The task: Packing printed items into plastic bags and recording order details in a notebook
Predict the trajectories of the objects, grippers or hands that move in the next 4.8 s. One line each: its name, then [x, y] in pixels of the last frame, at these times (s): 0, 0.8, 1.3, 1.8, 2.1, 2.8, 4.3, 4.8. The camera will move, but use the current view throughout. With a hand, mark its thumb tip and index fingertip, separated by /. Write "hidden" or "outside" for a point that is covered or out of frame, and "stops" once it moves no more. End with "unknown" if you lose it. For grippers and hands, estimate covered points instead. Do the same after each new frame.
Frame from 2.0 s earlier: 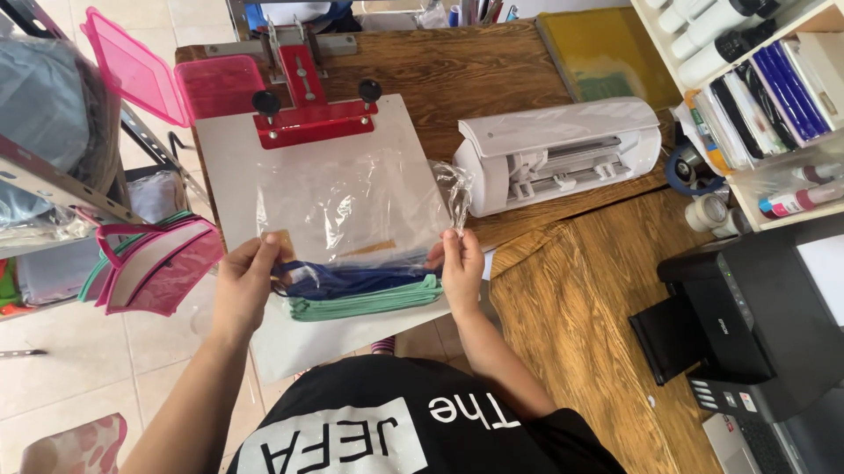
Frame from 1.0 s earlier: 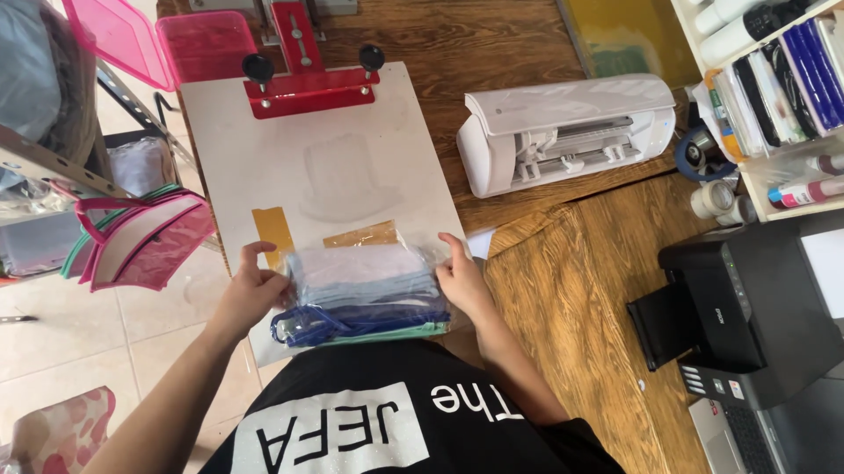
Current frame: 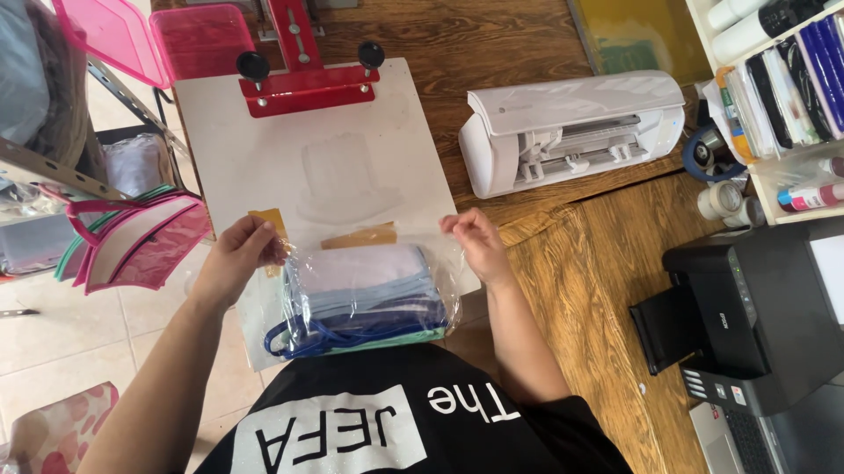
clear bag of pink-trimmed pouches: [33, 242] [33, 242] [33, 242] [33, 242] [33, 242] [33, 242] outside outside
left hand: [269, 222]/[276, 236] [292, 252]/[278, 257] [295, 258]/[286, 254] [292, 255]/[284, 243] [377, 276]/[388, 258] [317, 303]/[288, 257] [39, 240]/[58, 269] [12, 221]/[36, 235]
right hand: [453, 228]/[455, 230] [417, 253]/[422, 258] [413, 257]/[404, 222] [408, 263]/[375, 257] [393, 265]/[371, 264] [411, 275]/[398, 250] unknown

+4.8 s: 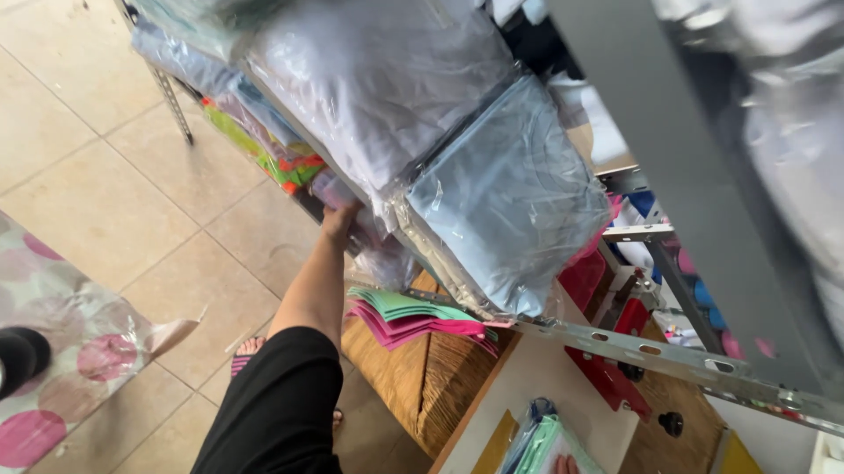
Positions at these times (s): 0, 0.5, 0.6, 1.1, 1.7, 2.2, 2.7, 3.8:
clear bag of blue and mint-trimmed pouches: hidden [550, 457] [554, 459] outside outside hidden hidden outside
clear bag of pink-trimmed pouches: [338, 192] [327, 234] [302, 254] [321, 472] outside outside outside [340, 276]
left hand: [369, 193]/[347, 193] [316, 256]/[292, 228] [289, 289]/[259, 250] outside/[256, 463] outside outside outside [316, 274]/[299, 242]

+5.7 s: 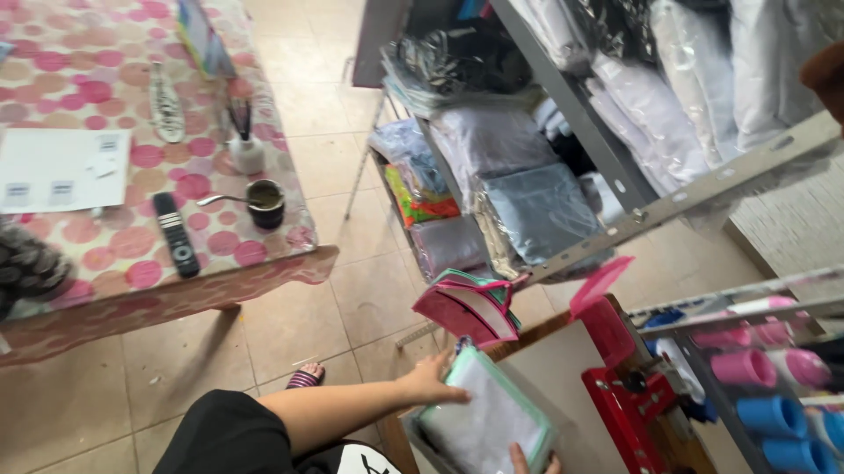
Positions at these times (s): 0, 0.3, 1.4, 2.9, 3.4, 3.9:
clear bag of blue and mint-trimmed pouches: [480, 415] [446, 393] [434, 221] [452, 235] stops
left hand: [468, 399]/[449, 347] [422, 375]/[428, 364] [424, 221]/[410, 214] [352, 369]/[333, 376] unknown
right hand: [513, 444]/[550, 452] [477, 409]/[513, 404] [467, 386]/[483, 385] [466, 383]/[481, 378] [328, 364]/[335, 348] [191, 355]/[197, 339]

